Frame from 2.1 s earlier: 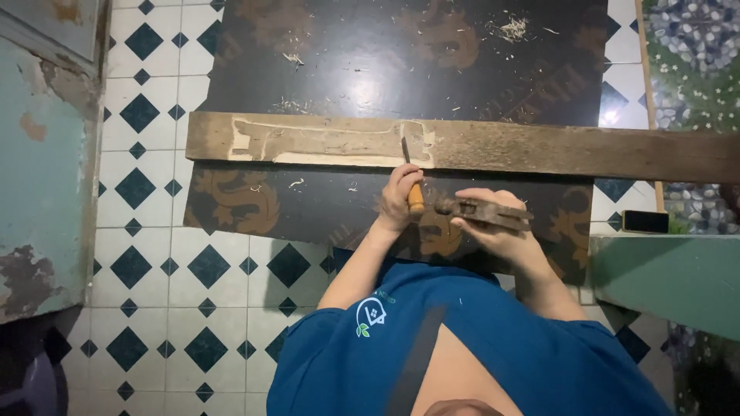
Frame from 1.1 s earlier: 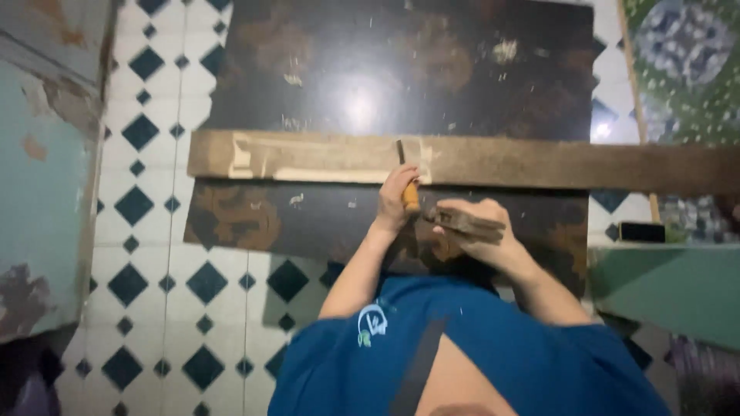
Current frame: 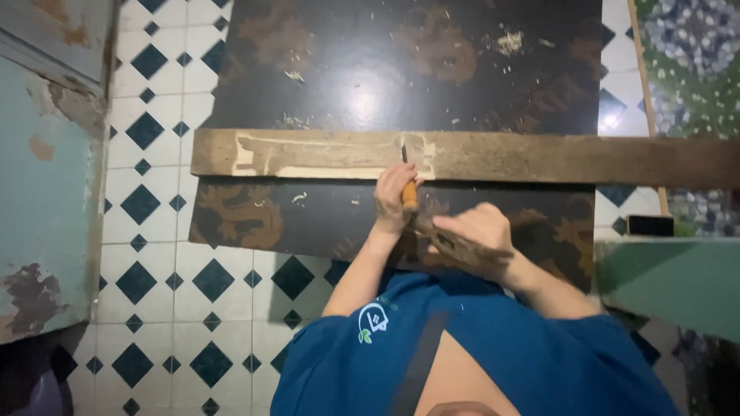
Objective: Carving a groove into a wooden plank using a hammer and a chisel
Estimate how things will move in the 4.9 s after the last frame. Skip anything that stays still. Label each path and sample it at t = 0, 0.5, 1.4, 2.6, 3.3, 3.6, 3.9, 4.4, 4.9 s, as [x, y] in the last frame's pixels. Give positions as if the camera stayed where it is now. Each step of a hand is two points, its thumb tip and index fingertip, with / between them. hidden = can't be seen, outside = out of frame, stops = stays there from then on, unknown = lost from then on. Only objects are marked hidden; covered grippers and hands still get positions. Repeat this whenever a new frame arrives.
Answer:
chisel with orange wooden handle: [408, 181] [406, 182] [405, 180] [388, 174] [399, 170] [395, 162] [382, 172] [389, 183] [399, 174]
claw hammer: [462, 244] [455, 228] [453, 239] [483, 233] [440, 223] [439, 207] [462, 223] [461, 239] [444, 252]
left hand: [425, 180]/[416, 172] [422, 179]/[415, 177] [423, 177]/[415, 173] [397, 174]/[386, 167] [410, 168]/[402, 167] [405, 163]/[396, 160] [392, 173]/[382, 167] [399, 179]/[400, 178] [409, 173]/[409, 168]
right hand: [420, 232]/[432, 214] [426, 237]/[442, 222] [419, 243]/[433, 222] [455, 243]/[456, 223] [412, 235]/[409, 208] [435, 166]/[413, 175] [433, 233]/[429, 208] [433, 246]/[427, 223] [413, 252]/[410, 231]

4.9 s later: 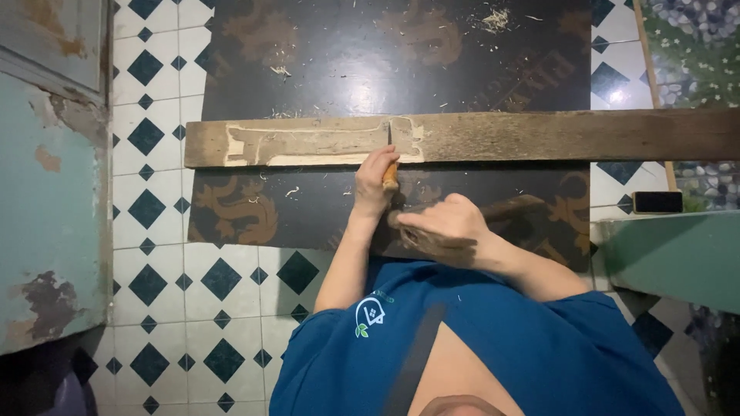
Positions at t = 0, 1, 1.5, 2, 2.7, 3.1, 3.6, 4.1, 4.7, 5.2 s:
chisel with orange wooden handle: [391, 163] [374, 152] [381, 155] [373, 151] [345, 128] [376, 156] [378, 155] [358, 153] [370, 161] [382, 162]
claw hammer: [437, 238] [432, 220] [426, 229] [425, 215] [434, 211] [419, 235] [398, 201] [412, 200] [423, 218] [403, 217]
left hand: [401, 161]/[400, 156] [388, 150]/[382, 145] [392, 154]/[388, 150] [382, 153]/[379, 150] [357, 119]/[347, 120] [386, 154]/[374, 151] [388, 152]/[375, 149] [366, 147]/[352, 148] [380, 154]/[363, 155] [394, 156]/[374, 161]
right hand: [406, 239]/[403, 218] [417, 224]/[413, 211] [397, 229]/[387, 208] [402, 217]/[404, 206] [403, 223]/[399, 200] [386, 229]/[378, 209] [375, 198]/[387, 196] [413, 177]/[391, 174] [401, 228]/[400, 212] [388, 221]/[386, 207]

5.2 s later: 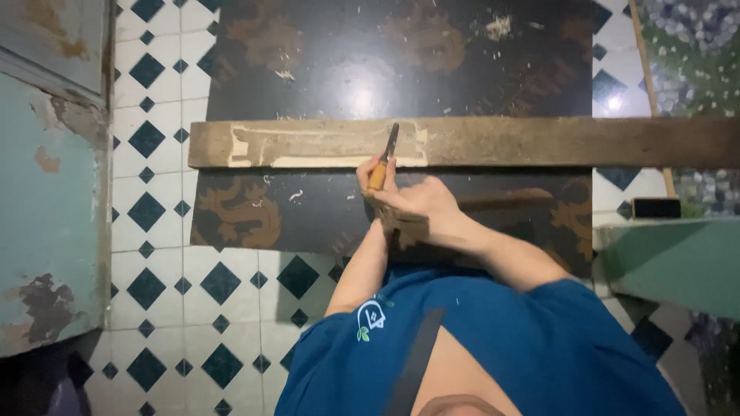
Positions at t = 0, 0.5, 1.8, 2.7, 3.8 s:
chisel with orange wooden handle: [383, 163] [369, 170] [385, 166] [391, 169] [389, 172]
claw hammer: [405, 217] [421, 219] [407, 232] [412, 238] [412, 238]
left hand: [395, 157]/[375, 162] [379, 163]/[364, 163] [381, 176]/[382, 163] [403, 161]/[389, 163] [402, 165]/[388, 166]
right hand: [390, 222]/[388, 207] [397, 227]/[396, 204] [372, 225]/[358, 209] [383, 239]/[365, 221] [386, 240]/[378, 223]

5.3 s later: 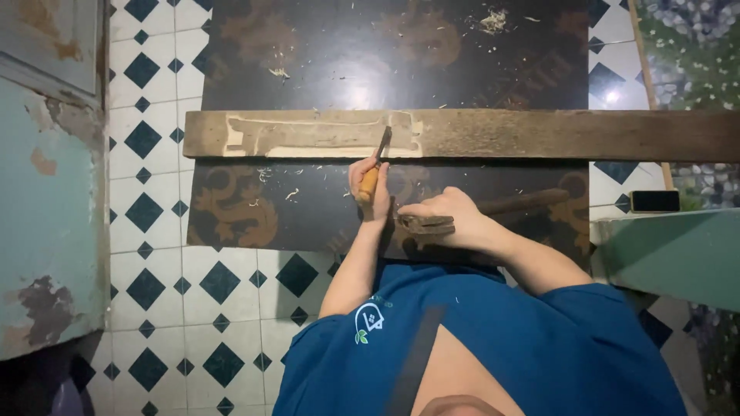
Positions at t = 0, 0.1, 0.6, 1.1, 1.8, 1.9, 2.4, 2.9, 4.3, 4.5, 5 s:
chisel with orange wooden handle: [375, 166] [378, 167] [385, 162] [391, 160] [392, 155] [392, 155] [388, 152] [385, 148] [403, 101] [405, 100] [401, 107]
claw hammer: [425, 224] [428, 225] [426, 224] [424, 223] [420, 214] [416, 212] [419, 217] [413, 210] [492, 92] [484, 87] [486, 89]
left hand: [387, 163]/[375, 163] [390, 163]/[379, 163] [395, 161]/[391, 159] [402, 163]/[396, 155] [399, 158]/[396, 153] [401, 158]/[397, 153] [382, 181]/[388, 149] [384, 162]/[390, 140] [403, 112]/[411, 96] [403, 109]/[412, 96] [404, 115]/[410, 99]
right hand: [417, 237]/[397, 206] [415, 240]/[398, 205] [407, 237]/[393, 215] [401, 215]/[389, 195] [403, 209]/[388, 189] [401, 209]/[388, 195] [406, 201]/[397, 194] [392, 196]/[386, 185] [481, 93]/[476, 72] [462, 98]/[464, 82] [459, 98]/[472, 85]

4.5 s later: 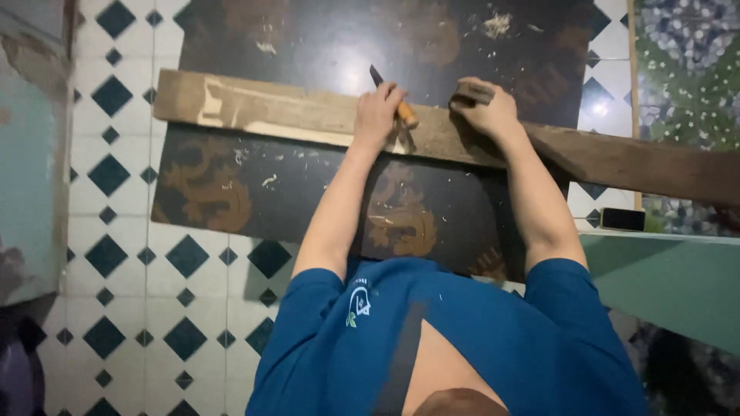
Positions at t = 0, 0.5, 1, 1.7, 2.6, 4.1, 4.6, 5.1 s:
chisel with orange wooden handle: [395, 99] [391, 106] [388, 128] [435, 183] [415, 182] [423, 155] stops
claw hammer: [476, 98] [478, 100] [476, 117] [475, 146] [500, 198] [512, 186] [486, 178] [491, 188]
long carved wooden plank: [442, 133] [442, 137] [441, 158] [428, 173] [422, 162] stops
left hand: [393, 108]/[404, 96] [393, 115]/[401, 99] [389, 137]/[398, 121] [438, 180]/[439, 180] [419, 205]/[430, 183] [443, 165]/[431, 153] stops
right hand: [454, 106]/[457, 89] [450, 106]/[465, 93] [451, 123]/[458, 125] [449, 151]/[457, 128] [470, 201]/[469, 171] [481, 186]/[491, 162] [459, 177]/[470, 154] [465, 184]/[474, 161]

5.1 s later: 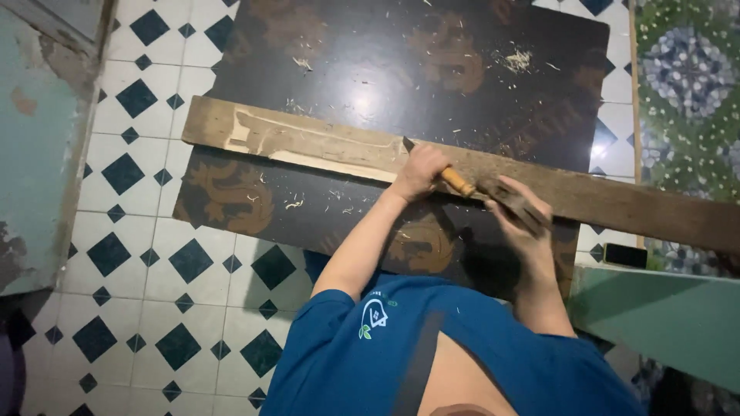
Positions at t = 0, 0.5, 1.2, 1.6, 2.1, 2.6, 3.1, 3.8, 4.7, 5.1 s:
chisel with orange wooden handle: [441, 169] [440, 165] [442, 161] [440, 166] [437, 164] [438, 162] [438, 157] [439, 150] [437, 141] [436, 140]
claw hammer: [515, 203] [513, 199] [523, 197] [520, 199] [518, 197] [520, 196] [519, 193] [526, 164] [530, 165] [518, 145]
left hand: [457, 180]/[450, 165] [455, 169]/[451, 163] [462, 180]/[462, 158] [455, 190]/[452, 163] [455, 186]/[442, 166] [461, 182]/[442, 165] [458, 176]/[443, 159] [462, 166]/[443, 153] [456, 153]/[441, 145] [455, 150]/[440, 143]
right hand: [488, 199]/[499, 176] [487, 194]/[497, 173] [492, 195]/[503, 170] [490, 194]/[499, 170] [488, 196]/[496, 171] [486, 197]/[492, 173] [488, 194]/[492, 170] [488, 172]/[494, 147] [491, 174]/[494, 150] [480, 156]/[487, 136]

